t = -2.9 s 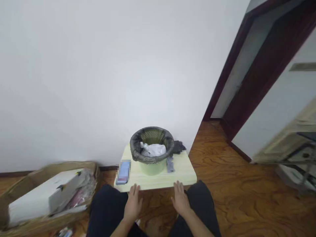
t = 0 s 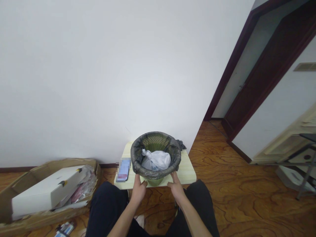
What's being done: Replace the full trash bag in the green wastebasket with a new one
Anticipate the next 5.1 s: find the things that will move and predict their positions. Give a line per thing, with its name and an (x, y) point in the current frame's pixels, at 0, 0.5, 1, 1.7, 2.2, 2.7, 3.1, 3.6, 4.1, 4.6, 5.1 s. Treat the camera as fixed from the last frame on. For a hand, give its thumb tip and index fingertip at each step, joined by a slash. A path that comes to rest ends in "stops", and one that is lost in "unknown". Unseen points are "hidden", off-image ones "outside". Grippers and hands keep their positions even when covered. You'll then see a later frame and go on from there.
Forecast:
left hand: (145, 181)/(142, 170) (143, 180)/(141, 169) (126, 143)/(127, 139) (147, 136)/(147, 135) (141, 137)/(145, 136) (130, 145)/(133, 142) (142, 172)/(129, 163) (146, 174)/(130, 165) (148, 175)/(136, 162) (153, 184)/(162, 176) (154, 185)/(161, 179)
right hand: (169, 185)/(170, 167) (169, 185)/(169, 168) (185, 143)/(183, 140) (163, 136)/(161, 132) (168, 135)/(165, 135) (179, 141)/(176, 139) (176, 168)/(182, 155) (170, 176)/(181, 163) (168, 175)/(182, 161) (167, 181)/(161, 174) (166, 182)/(161, 178)

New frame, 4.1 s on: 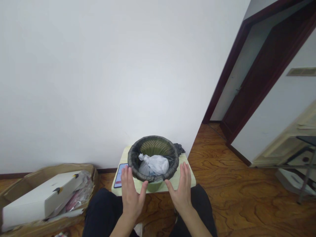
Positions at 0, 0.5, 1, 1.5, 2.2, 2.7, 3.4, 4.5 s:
left hand: (146, 180)/(133, 167) (151, 189)/(160, 180) (152, 190)/(159, 184) (150, 191)/(159, 185) (132, 146)/(130, 141) (133, 146)/(136, 143) (133, 146)/(136, 143) (130, 150)/(133, 155)
right hand: (167, 179)/(180, 164) (165, 186)/(159, 178) (164, 186)/(159, 182) (164, 187)/(158, 183) (177, 145)/(177, 140) (171, 144)/(169, 140) (172, 144)/(170, 140) (178, 146)/(175, 152)

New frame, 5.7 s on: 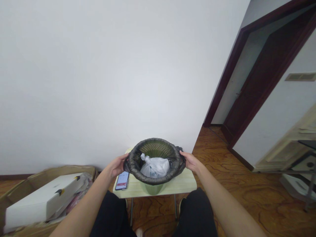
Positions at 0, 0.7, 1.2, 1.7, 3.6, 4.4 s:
left hand: (130, 155)/(131, 156) (131, 172)/(130, 172) (130, 169)/(127, 167) (130, 169)/(127, 168) (139, 146)/(138, 146) (138, 140)/(136, 141)
right hand: (179, 152)/(179, 154) (179, 169)/(180, 169) (181, 167)/(182, 163) (182, 166)/(186, 165) (169, 143)/(169, 145) (170, 144)/(174, 141)

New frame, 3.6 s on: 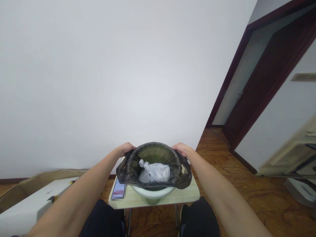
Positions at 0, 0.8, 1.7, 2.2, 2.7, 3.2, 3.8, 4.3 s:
left hand: (138, 151)/(136, 152) (136, 145)/(134, 146) (143, 146)/(142, 143) (139, 141)/(142, 140) (137, 137)/(136, 137) (132, 152)/(127, 158) (130, 168)/(126, 168) (128, 162)/(125, 160)
right hand: (169, 148)/(170, 150) (171, 149)/(175, 146) (164, 145)/(167, 147) (170, 155)/(168, 150) (172, 141)/(171, 141) (179, 158)/(183, 156) (182, 166)/(184, 164) (187, 152)/(187, 156)

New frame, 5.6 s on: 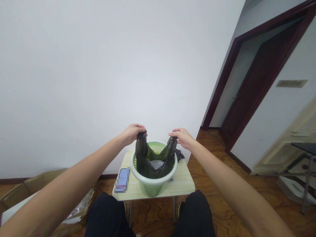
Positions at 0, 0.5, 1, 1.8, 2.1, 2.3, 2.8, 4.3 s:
black trash bag with trash: (156, 161) (155, 161) (155, 160) (155, 155) (155, 156) (154, 157) (154, 154) (156, 154)
left hand: (148, 130)/(145, 129) (147, 132)/(145, 128) (147, 129)/(144, 125) (146, 122)/(144, 119) (147, 116)/(147, 119) (151, 114)/(152, 119) (155, 112)/(156, 117) (157, 139)/(158, 144)
right hand: (169, 134)/(173, 131) (175, 136)/(175, 130) (174, 134)/(174, 128) (173, 127)/(174, 122) (168, 126)/(169, 121) (165, 125)/(166, 119) (161, 122)/(163, 117) (160, 121)/(166, 116)

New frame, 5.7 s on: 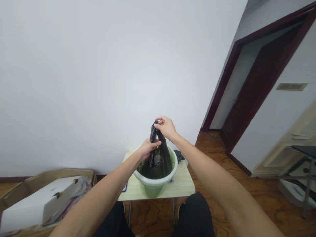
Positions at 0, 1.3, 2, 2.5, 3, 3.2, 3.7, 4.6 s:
black trash bag with trash: (157, 157) (155, 162) (156, 164) (155, 165) (155, 165) (155, 164) (156, 165) (153, 167)
left hand: (163, 142)/(158, 144) (147, 141)/(148, 153) (149, 144)/(149, 153) (143, 142)/(142, 149) (145, 145)/(145, 149) (151, 150)/(150, 148) (152, 149)/(153, 152) (145, 144)/(148, 149)
right hand: (155, 125)/(155, 121) (167, 146)/(163, 150) (169, 145)/(167, 148) unknown

